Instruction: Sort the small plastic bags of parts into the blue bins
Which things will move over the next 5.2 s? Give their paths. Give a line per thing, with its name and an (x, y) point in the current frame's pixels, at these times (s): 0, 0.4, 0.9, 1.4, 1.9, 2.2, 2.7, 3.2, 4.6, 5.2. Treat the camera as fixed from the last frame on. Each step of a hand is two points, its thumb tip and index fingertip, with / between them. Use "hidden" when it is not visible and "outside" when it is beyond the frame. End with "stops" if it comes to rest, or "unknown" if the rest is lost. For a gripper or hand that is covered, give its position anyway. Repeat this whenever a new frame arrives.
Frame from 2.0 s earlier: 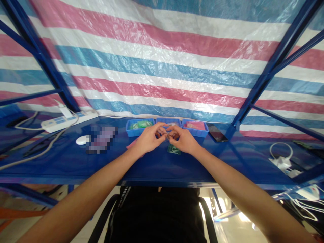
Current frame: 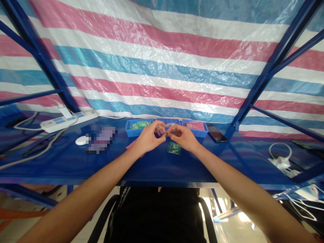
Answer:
small clear plastic bag of parts: (167, 133) (169, 129) (169, 131) (168, 131) (167, 131) (169, 130) (169, 131) (168, 131) (171, 125) hidden
green plastic bag of parts: (175, 148) (175, 148) (175, 148) (175, 148) (175, 148) (175, 148) (175, 148) (175, 148) (174, 148) (170, 135)
left hand: (166, 136)/(167, 127) (167, 134)/(168, 133) (168, 135)/(168, 136) (167, 132)/(166, 135) (168, 133)/(168, 132) (169, 135)/(167, 130) (167, 136)/(170, 134) (170, 137)/(167, 134) (173, 154)/(177, 148) (168, 135)/(169, 130)
right hand: (168, 136)/(168, 133) (171, 132)/(170, 131) (170, 133)/(166, 130) (169, 133)/(166, 127) (168, 136)/(168, 129) (169, 134)/(170, 130) (172, 133)/(170, 131) (170, 132)/(167, 133) (175, 125)/(175, 124) (168, 135)/(169, 132)

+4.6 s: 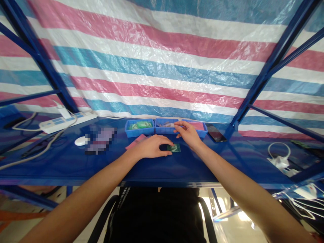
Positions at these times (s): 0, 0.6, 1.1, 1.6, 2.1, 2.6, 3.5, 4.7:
green plastic bag of parts: (174, 148) (170, 135) (168, 131) (168, 130) (171, 130) (167, 130) (166, 130) (164, 128)
left hand: (172, 154)/(177, 148) (168, 135)/(169, 130) (168, 137)/(168, 125) (165, 133)/(167, 130) (169, 136)/(169, 123) (168, 135)/(166, 136) (171, 138)/(172, 127) (165, 131)/(167, 128)
right hand: (174, 126)/(174, 124) (168, 135)/(168, 132) (169, 134)/(169, 125) (170, 128)/(169, 135) (169, 130)/(174, 135) (167, 133)/(168, 135) (169, 132)/(170, 130) (169, 131)/(171, 125)

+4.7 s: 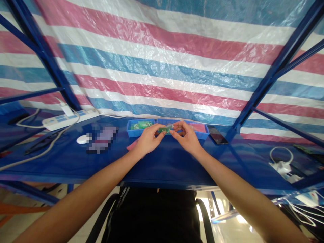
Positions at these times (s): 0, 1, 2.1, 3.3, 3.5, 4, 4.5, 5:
green plastic bag of parts: (166, 130) (168, 131) (171, 134) (150, 123) (146, 125) stops
left hand: (167, 133)/(169, 130) (168, 134)/(169, 128) (165, 134)/(169, 134) (148, 123)/(150, 121) (145, 124)/(145, 123) (144, 124)/(145, 122) (144, 124)/(144, 122) (143, 119)/(143, 116)
right hand: (171, 133)/(173, 126) (171, 134)/(174, 127) (173, 131)/(174, 127) (171, 134)/(171, 135) (170, 136)/(169, 137) (157, 157)/(149, 154) (156, 158)/(149, 154) (158, 153)/(148, 148)

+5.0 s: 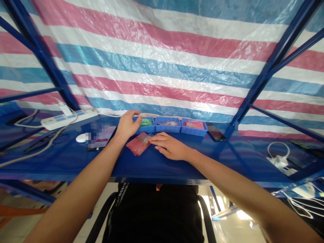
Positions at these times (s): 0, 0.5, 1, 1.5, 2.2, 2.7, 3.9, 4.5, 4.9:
pink plastic bag of parts: (143, 141) (165, 128) (164, 129) (162, 132) (164, 132) (165, 133) (165, 129) (168, 127) (205, 122)
left hand: (141, 117)/(141, 114) (159, 127)/(160, 120) (163, 128)/(161, 117) (162, 129)/(162, 121) (162, 130)/(162, 125) (162, 130)/(162, 122) (163, 131)/(161, 127) (168, 134)/(166, 131) (166, 130)/(166, 132)
right hand: (157, 148)/(147, 144) (169, 129)/(171, 126) (166, 132)/(168, 125) (168, 130)/(169, 129) (169, 128)/(170, 126) (168, 129)/(171, 128) (174, 123)/(172, 121) (176, 122)/(175, 125) (205, 106)/(208, 116)

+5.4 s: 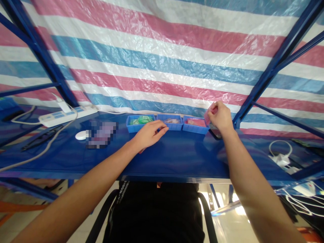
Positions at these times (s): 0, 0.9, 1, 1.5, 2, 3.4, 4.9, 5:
pink plastic bag of parts: (209, 117) (190, 120) (190, 120) (189, 121) (189, 120) hidden hidden hidden
pink plastic bag of metal parts: hidden hidden hidden hidden (143, 143) (171, 133) (173, 128) (174, 127)
stack of pink plastic bags: (142, 151) (142, 151) (142, 151) (142, 151) (141, 146) (172, 141) stops
left hand: (168, 129)/(168, 131) (168, 129)/(168, 131) (168, 129)/(168, 131) (167, 129)/(166, 132) (154, 133)/(154, 129) (175, 140)/(177, 123) (170, 127)/(168, 122) (170, 127)/(168, 123)
right hand: (210, 112)/(211, 109) (189, 120)/(192, 113) (186, 120)/(191, 114) (188, 119)/(191, 128) (188, 117)/(190, 126) (175, 133)/(173, 124) (176, 126)/(177, 126) (177, 126)/(177, 125)

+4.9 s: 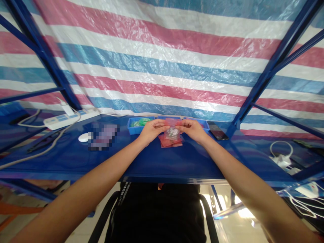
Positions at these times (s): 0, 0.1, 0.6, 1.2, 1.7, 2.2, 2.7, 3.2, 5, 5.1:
pink plastic bag of metal parts: (173, 130) (173, 128) (175, 125) (171, 126) (171, 129) (172, 126) (171, 127) (174, 126) hidden (191, 122)
left hand: (170, 128)/(168, 124) (170, 128)/(168, 125) (170, 127)/(167, 123) (169, 126)/(169, 125) (170, 128)/(168, 121) (173, 131)/(171, 127) (169, 126)/(170, 121) (173, 130)/(170, 120) (174, 140)/(174, 135) (174, 141)/(174, 135)
right hand: (176, 128)/(177, 127) (176, 127)/(177, 126) (177, 125)/(180, 125) (175, 124)/(178, 117) (174, 129)/(176, 123) (176, 124)/(178, 123) (176, 124)/(179, 115) (177, 124)/(180, 120) unknown

